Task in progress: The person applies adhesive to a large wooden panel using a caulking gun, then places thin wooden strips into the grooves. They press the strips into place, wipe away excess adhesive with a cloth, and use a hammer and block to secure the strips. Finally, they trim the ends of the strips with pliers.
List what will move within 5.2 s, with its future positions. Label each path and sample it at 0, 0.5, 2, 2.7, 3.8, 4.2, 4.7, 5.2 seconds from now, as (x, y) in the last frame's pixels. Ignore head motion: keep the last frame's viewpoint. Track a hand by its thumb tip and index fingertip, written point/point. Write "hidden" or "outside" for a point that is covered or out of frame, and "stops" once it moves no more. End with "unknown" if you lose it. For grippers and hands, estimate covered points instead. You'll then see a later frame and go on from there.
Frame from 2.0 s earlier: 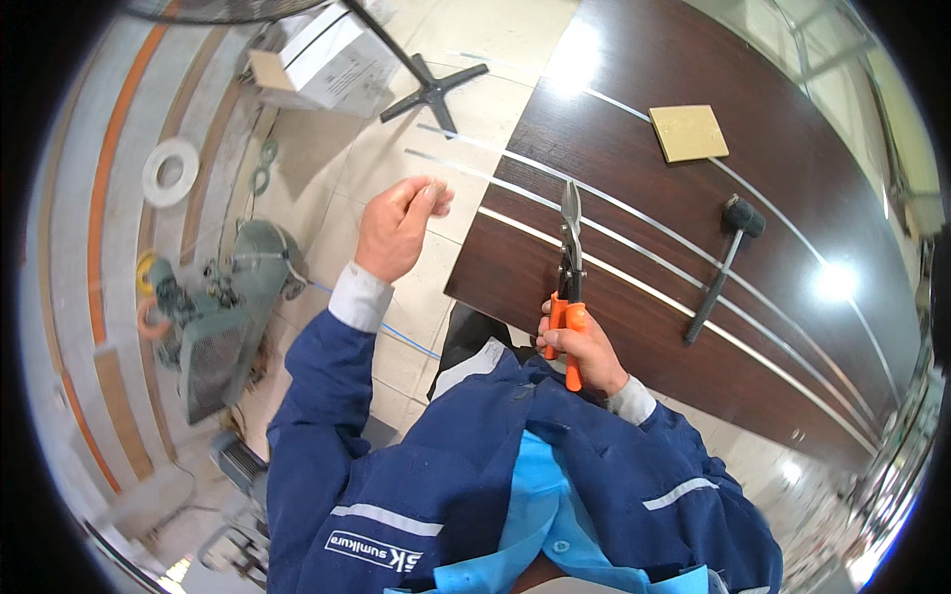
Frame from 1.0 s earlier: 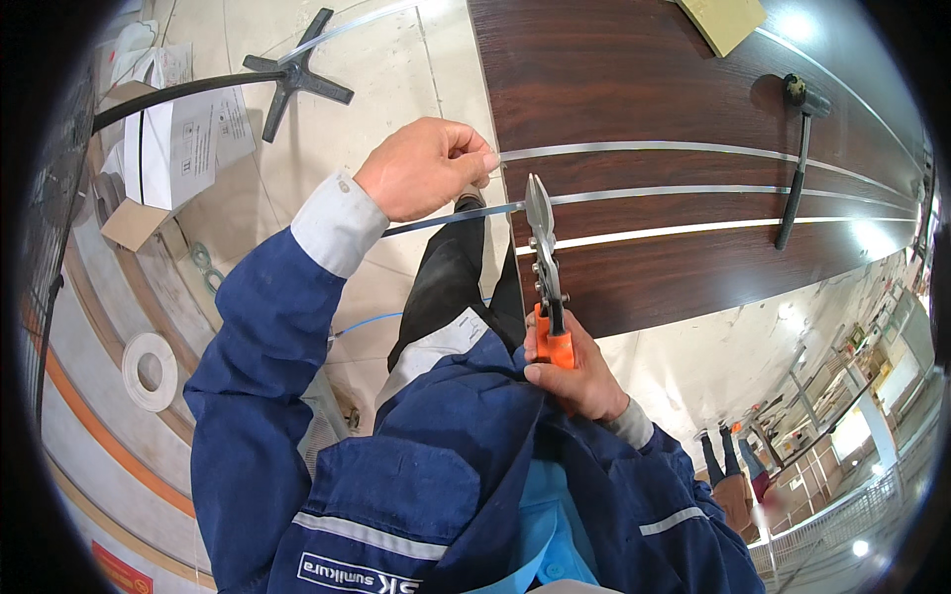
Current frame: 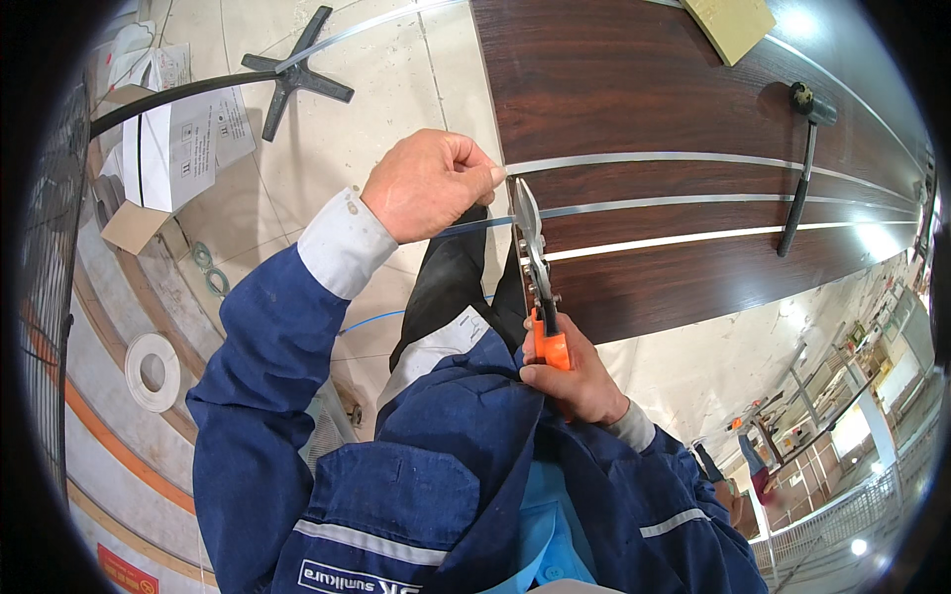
orange-handled metal snips: (538, 278) (535, 277) (526, 273) (720, 192) (707, 179) (700, 178) (698, 233) (686, 250)
short silver strip offcut: hidden hidden hidden (451, 119) (483, 97) stops
left hand: (498, 175)/(479, 186) (501, 176)/(480, 188) (502, 185)/(477, 198) (470, 152)/(441, 127) (543, 170)/(521, 159) (532, 169)/(514, 162) (472, 165)/(468, 154) (510, 151)/(496, 156)
right hand: (522, 376)/(526, 323) (520, 370)/(526, 321) (509, 364)/(520, 323) (646, 267)/(666, 234) (650, 237)/(669, 203) (645, 235)/(665, 204) (638, 297)/(659, 257) (626, 310)/(646, 271)

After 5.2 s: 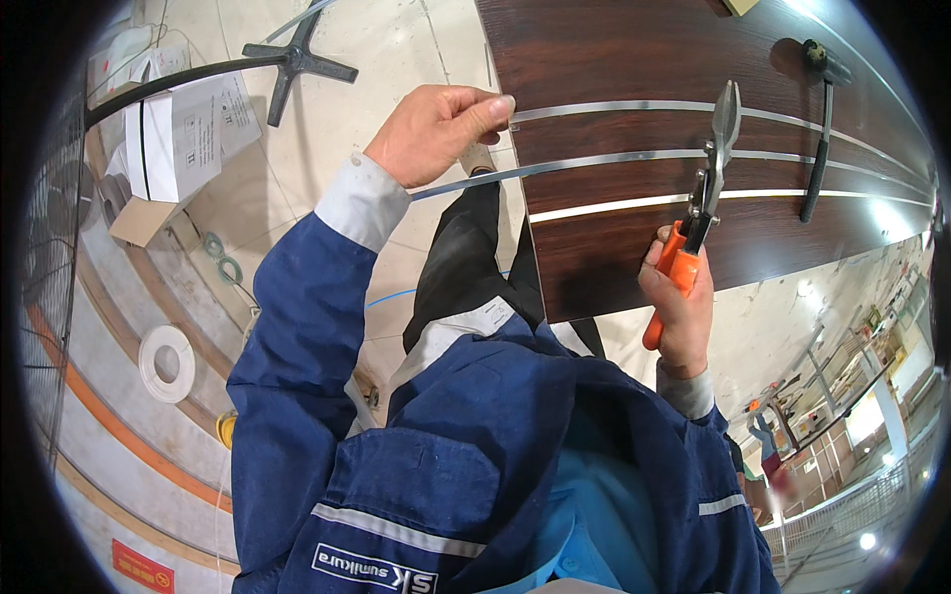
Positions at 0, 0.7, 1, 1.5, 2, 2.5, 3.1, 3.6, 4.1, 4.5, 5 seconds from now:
orange-handled metal snips: (703, 208) (653, 254) (613, 274) (569, 283) (548, 278) (546, 275) (540, 265) (543, 261) (743, 69) outside outside
long silver trim strip: (654, 154) (645, 157) (666, 154) (668, 153) (669, 154) (666, 153) (665, 155) (664, 153) (662, 154) (681, 153) (674, 155)
short silver strip offcut: hidden hidden hidden hidden hidden hidden hidden (518, 168) (417, 142) (421, 126) (421, 126)
left hand: (509, 104)/(497, 115) (509, 188)/(497, 174) (514, 174)/(495, 186) (510, 173)/(494, 187) (512, 174)/(495, 191) (516, 176)/(495, 195) (510, 175)/(495, 200) (509, 172)/(497, 193) (525, 159)/(505, 130) (543, 159)/(543, 140) (545, 163)/(541, 135)
right hand: (641, 272)/(661, 231) (606, 321)/(628, 274) (572, 349)/(591, 301) (540, 367)/(553, 313) (529, 365)/(542, 317) (527, 361)/(541, 313) (518, 351)/(537, 307) (526, 350)/(533, 318) (757, 102)/(737, 98) (738, 3)/(753, 15) (754, 11)/(766, 20)

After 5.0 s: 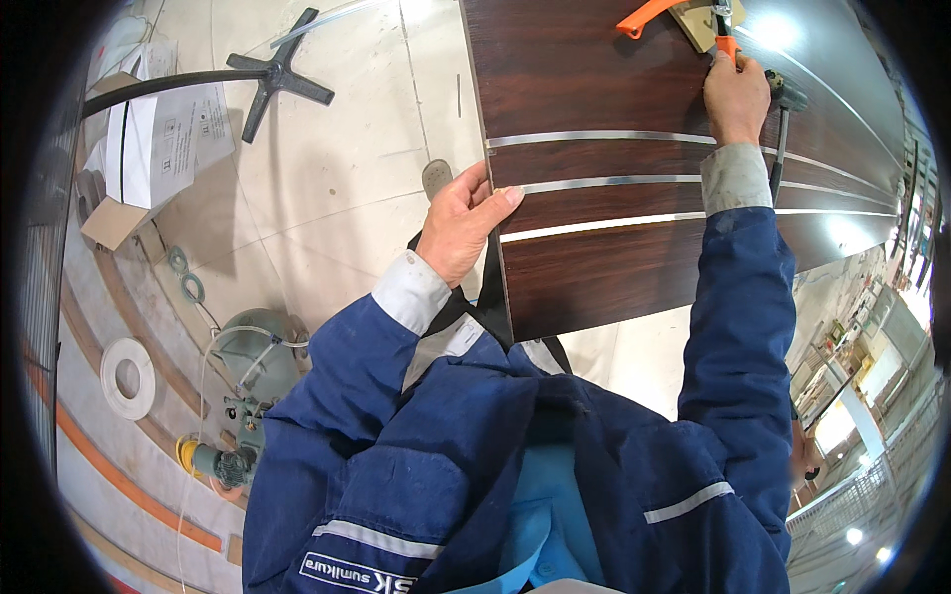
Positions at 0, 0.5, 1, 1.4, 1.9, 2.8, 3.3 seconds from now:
long silver trim strip: (639, 180) (674, 180) (671, 179) (669, 179) (667, 179) (655, 180) (651, 178)
left hand: (520, 187)/(514, 162) (522, 195)/(507, 160) (522, 191)/(511, 162) (517, 194)/(516, 164) (505, 200)/(511, 164) (507, 188)/(513, 164) (498, 189)/(513, 166)
right hand: (719, 48)/(730, 55) (565, 181)/(584, 189) (552, 190)/(585, 191) (550, 189)/(587, 191) (552, 192)/(587, 194) (563, 211)/(556, 190) (561, 211)/(548, 189)

